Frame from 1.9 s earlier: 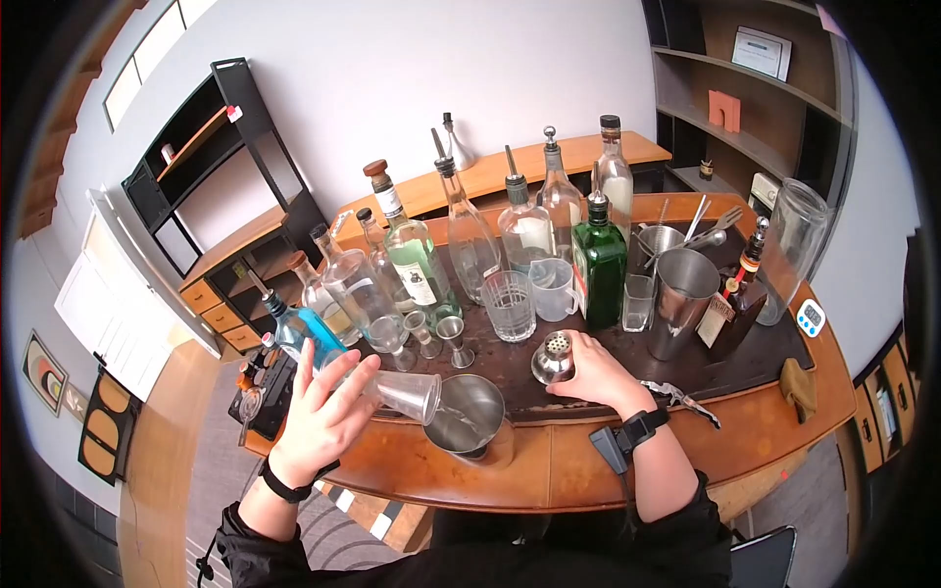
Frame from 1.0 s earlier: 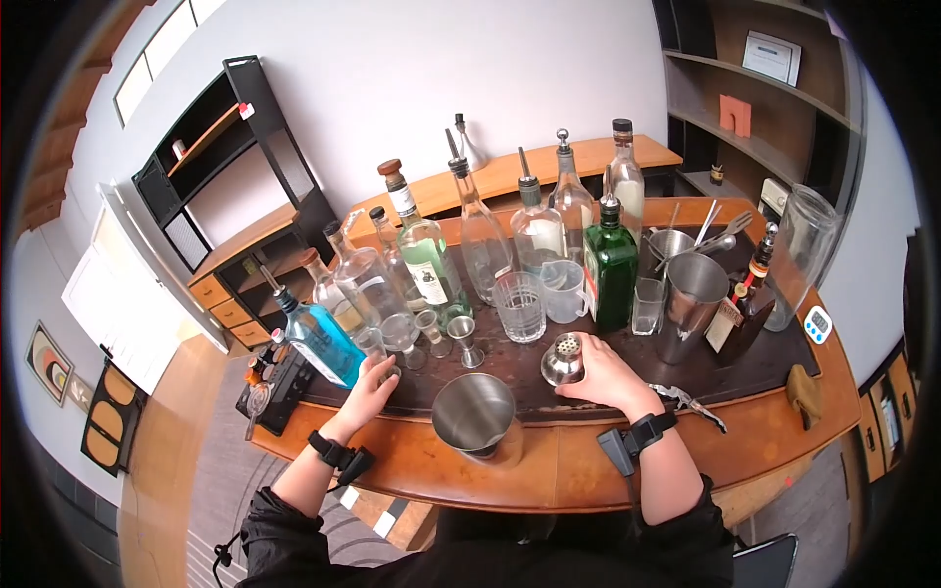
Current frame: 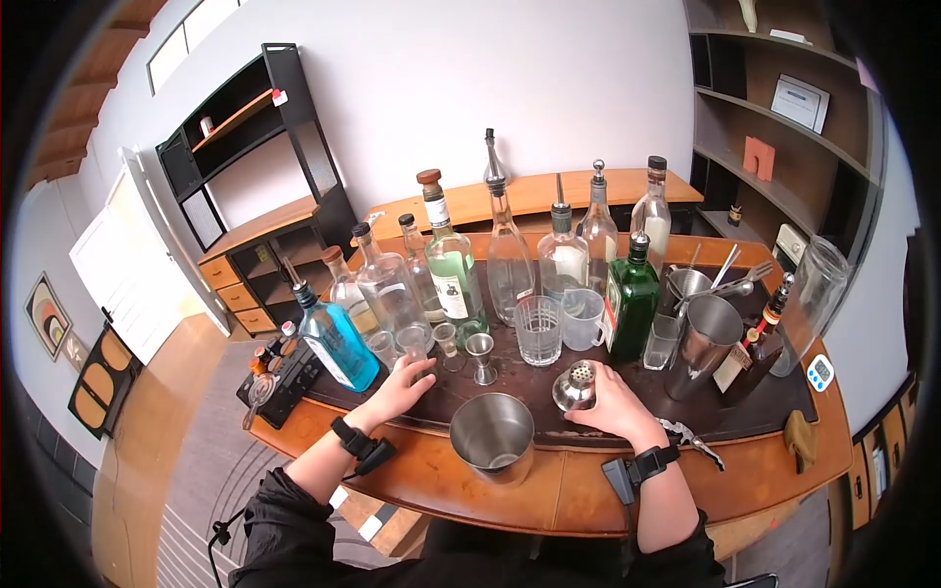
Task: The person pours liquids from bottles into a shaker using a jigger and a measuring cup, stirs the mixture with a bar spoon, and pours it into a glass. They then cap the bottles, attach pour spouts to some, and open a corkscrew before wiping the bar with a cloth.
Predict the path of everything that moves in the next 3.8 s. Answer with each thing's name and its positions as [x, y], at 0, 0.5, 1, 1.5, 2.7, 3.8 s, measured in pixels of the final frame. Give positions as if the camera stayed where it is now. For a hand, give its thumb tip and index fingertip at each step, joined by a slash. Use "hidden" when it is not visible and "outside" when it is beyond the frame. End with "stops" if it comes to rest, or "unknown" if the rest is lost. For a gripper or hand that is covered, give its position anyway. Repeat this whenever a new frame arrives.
clear plastic jigger: [415, 345] [428, 381] [440, 412] [419, 359] [416, 350] [416, 350]
small clear plastic jigger: [448, 345] [448, 345] [448, 345] [448, 345] [449, 341] [431, 408]
steel jigger: [482, 357] [482, 357] [482, 357] [482, 357] [480, 353] [515, 404]
left hand: [433, 380]/[435, 360] [401, 414]/[412, 411] [404, 418]/[404, 425] [424, 397]/[436, 374] [466, 368]/[469, 350] [385, 412]/[386, 404]

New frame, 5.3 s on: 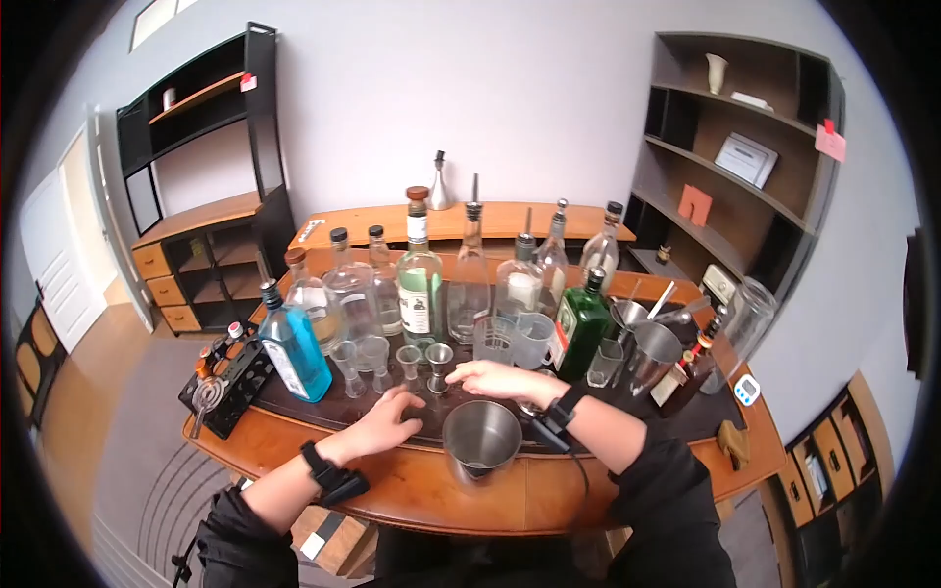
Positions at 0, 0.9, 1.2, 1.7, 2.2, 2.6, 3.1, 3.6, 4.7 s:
steel cocktail shaker body: [481, 440] [486, 461] [479, 448] [475, 460] [468, 469] [470, 467] [482, 466] [473, 476] [477, 476]
steel shaker strainer lid: [532, 404] [535, 394] [534, 388] [508, 410] [495, 430] [494, 431] [503, 435] [488, 443] [497, 442]
left hand: [418, 422]/[415, 400] [498, 504]/[471, 430] [494, 492]/[460, 424] [503, 492]/[467, 431] [498, 496]/[464, 428] [482, 487]/[439, 407] [478, 467]/[465, 405] [465, 479]/[445, 412] [439, 439]/[458, 411]
right hand: [462, 389]/[444, 384] [524, 418]/[547, 365] [523, 414]/[544, 368] [493, 458]/[506, 363] [487, 469]/[488, 386] [485, 473]/[489, 391] [490, 484]/[491, 399] [483, 487]/[478, 403] [499, 486]/[483, 409]

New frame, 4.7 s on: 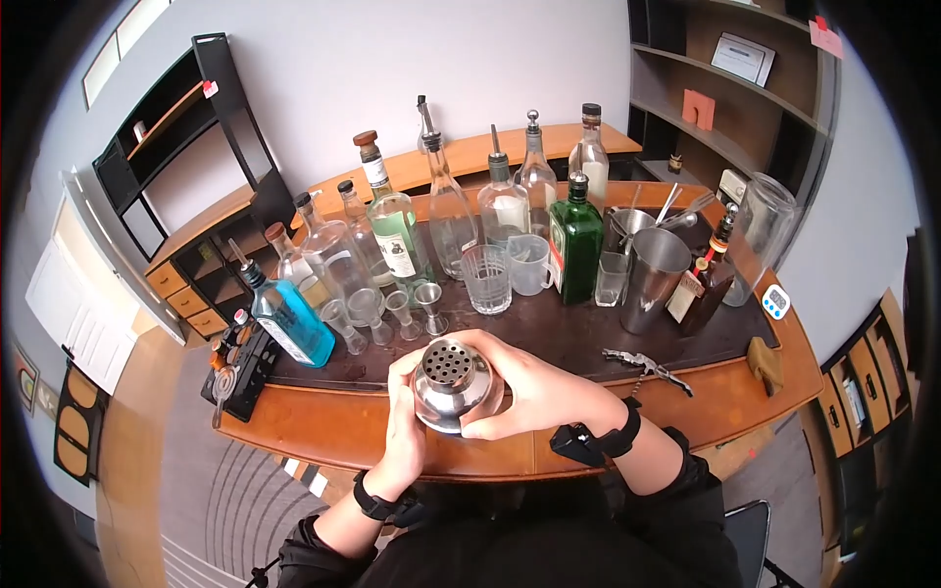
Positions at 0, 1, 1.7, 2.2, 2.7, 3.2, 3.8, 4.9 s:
steel cocktail shaker body: [454, 420] [433, 429] [450, 425] [445, 425] [442, 418] [459, 423] [460, 413] [458, 440]
steel shaker strainer lid: [451, 382] [419, 390] [443, 389] [436, 389] [430, 373] [446, 371] [457, 351] [463, 330]
left hand: [402, 385]/[429, 352] [395, 420]/[404, 364] [436, 440]/[420, 352] [472, 447]/[421, 344] [477, 433]/[414, 349] [477, 444]/[453, 353] [494, 436]/[440, 360] [448, 462]/[457, 360]
right hand: [470, 431]/[443, 346] [444, 431]/[419, 353] [457, 442]/[435, 351] [442, 444]/[426, 348] [430, 433]/[419, 344] [452, 427]/[435, 332] [445, 403]/[457, 320] [454, 394]/[448, 299]

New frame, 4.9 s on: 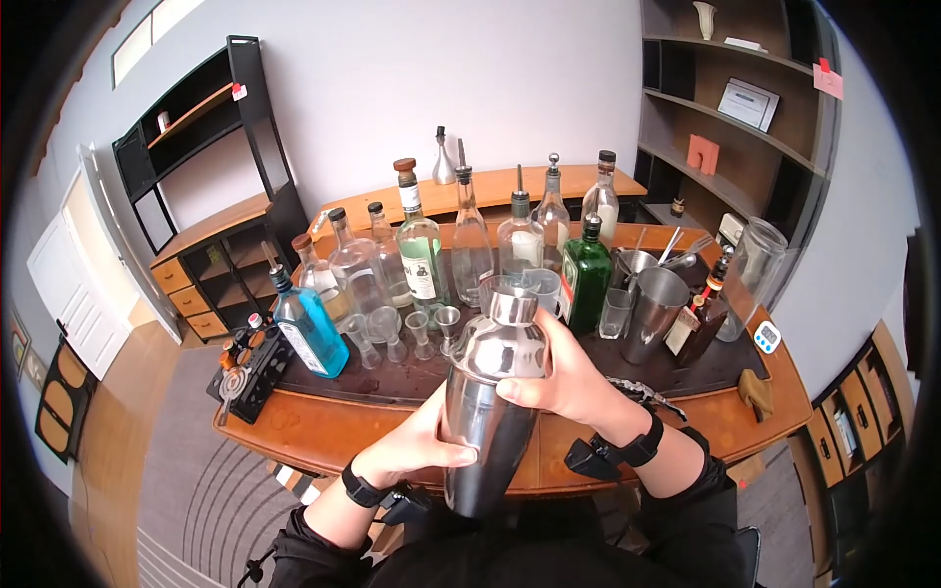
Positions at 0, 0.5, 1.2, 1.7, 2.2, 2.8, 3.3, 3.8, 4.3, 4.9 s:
steel cocktail shaker body: [485, 441] [486, 416] [364, 411] [345, 414] stops
steel shaker strainer lid: [504, 340] [521, 327] [332, 353] [319, 370] [315, 380] stops
steel muddler with black tip: [679, 262] [679, 262] [679, 262] [678, 257] [681, 224] [704, 239] [670, 262] stops
left hand: [480, 457]/[485, 372] [505, 463]/[473, 379] [393, 432]/[338, 388] [374, 432]/[312, 403] [369, 432]/[317, 399] stops
right hand: [496, 392]/[489, 314] [499, 382]/[516, 310] [640, 311]/[637, 299] [682, 268]/[685, 255] [695, 209]/[699, 206] [733, 210]/[736, 210] [667, 258]/[676, 252] [672, 265]/[683, 267] [663, 263]/[681, 263] [664, 265]/[680, 259]

